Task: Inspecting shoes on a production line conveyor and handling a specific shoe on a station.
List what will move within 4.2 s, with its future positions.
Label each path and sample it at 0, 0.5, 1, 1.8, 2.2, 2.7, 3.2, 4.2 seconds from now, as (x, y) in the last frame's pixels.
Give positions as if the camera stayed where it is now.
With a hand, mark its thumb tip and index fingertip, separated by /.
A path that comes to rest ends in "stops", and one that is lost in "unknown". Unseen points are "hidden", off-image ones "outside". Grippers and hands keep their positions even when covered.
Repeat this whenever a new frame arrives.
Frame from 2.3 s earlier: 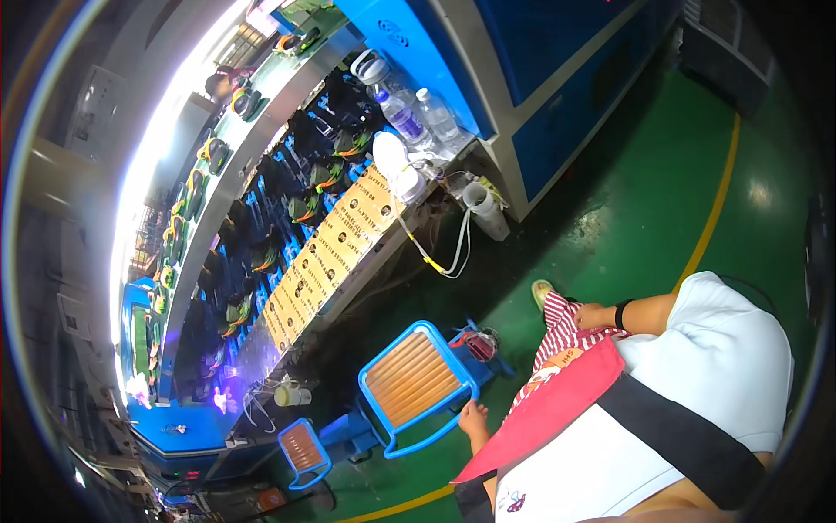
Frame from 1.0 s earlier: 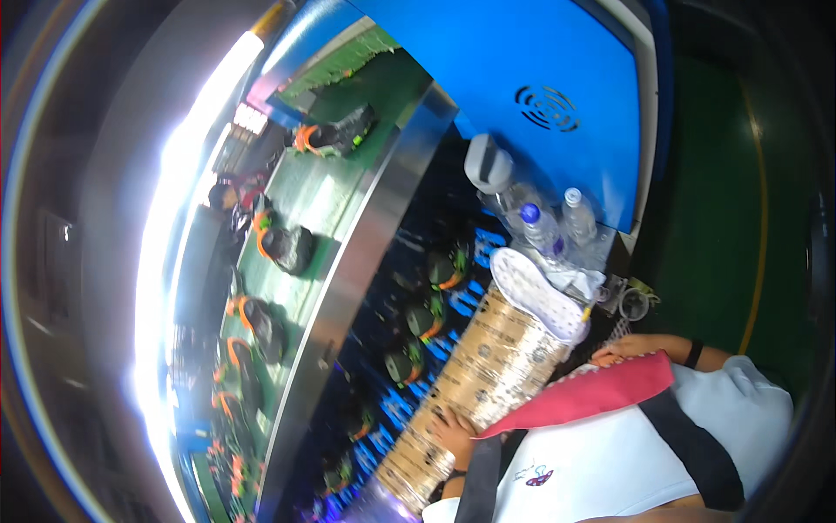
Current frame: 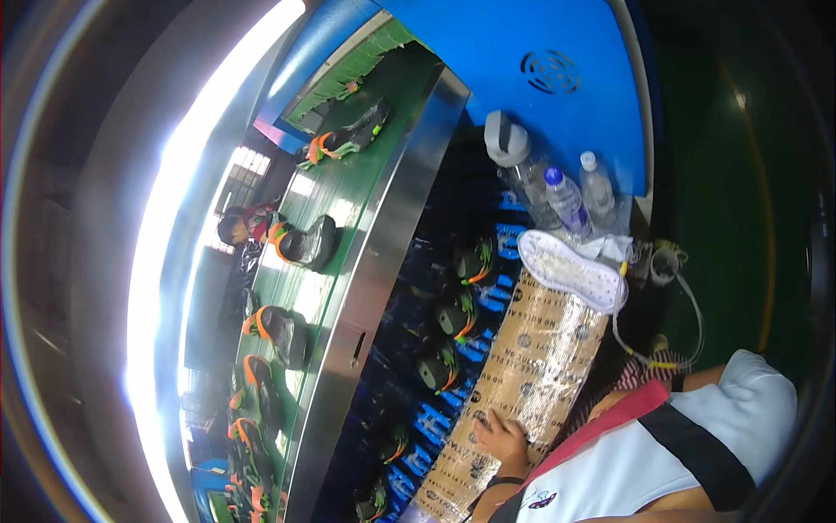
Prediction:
left hand: (507, 421)/(491, 412) (495, 408)/(479, 399) (481, 387)/(467, 383) (472, 392)/(465, 390) (466, 394)/(455, 391) (466, 392)/(452, 391) (471, 396)/(466, 391) (475, 393)/(467, 387)
right hand: (598, 422)/(585, 416) (601, 410)/(597, 407) (642, 381)/(640, 384) (639, 376)/(639, 380) (637, 380)/(636, 385) (637, 377)/(635, 383) (641, 374)/(639, 378) (644, 372)/(642, 374)

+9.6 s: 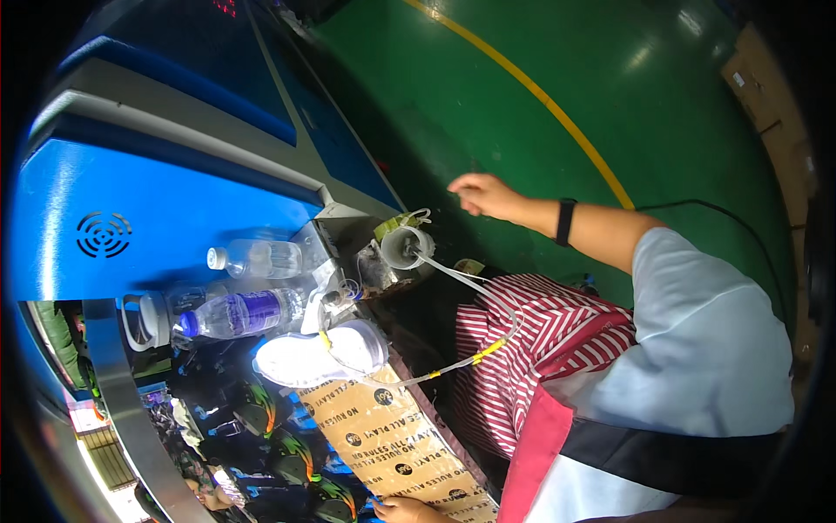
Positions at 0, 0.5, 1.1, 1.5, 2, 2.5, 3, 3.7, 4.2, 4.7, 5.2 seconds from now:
olive green round lid: (396, 225) (392, 227) (391, 253) (398, 241) (393, 245) (391, 249) (393, 246) stops
left hand: (386, 499)/(378, 498) (381, 497)/(371, 497) (382, 496)/(371, 495) (381, 495)/(371, 494) (382, 494)/(373, 492) (383, 494)/(374, 491) (381, 493)/(373, 492) (435, 480)/(422, 475) (495, 403)/(488, 396) stops
right hand: (459, 194)/(452, 194) (379, 230)/(403, 226) (413, 256)/(368, 243) (421, 241)/(370, 230) (401, 253)/(364, 231) (387, 258)/(359, 226) (396, 318)/(387, 318) (504, 357)/(505, 363) (500, 347)/(500, 351) stops

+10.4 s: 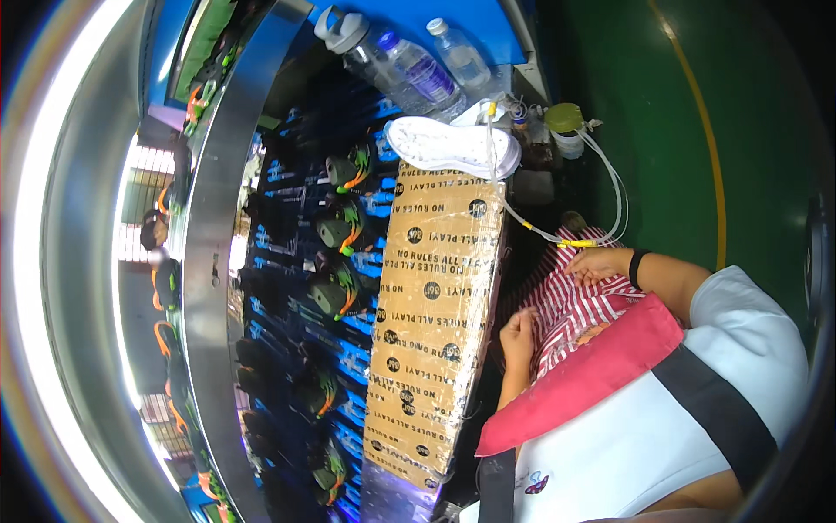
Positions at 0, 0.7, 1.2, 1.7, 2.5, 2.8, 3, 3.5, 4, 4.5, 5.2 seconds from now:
left hand: (521, 318)/(525, 313) outside (381, 324)/(365, 315) (401, 315)/(384, 310) (401, 301)/(379, 301) (402, 302)/(380, 303) (400, 303)/(379, 304) stops

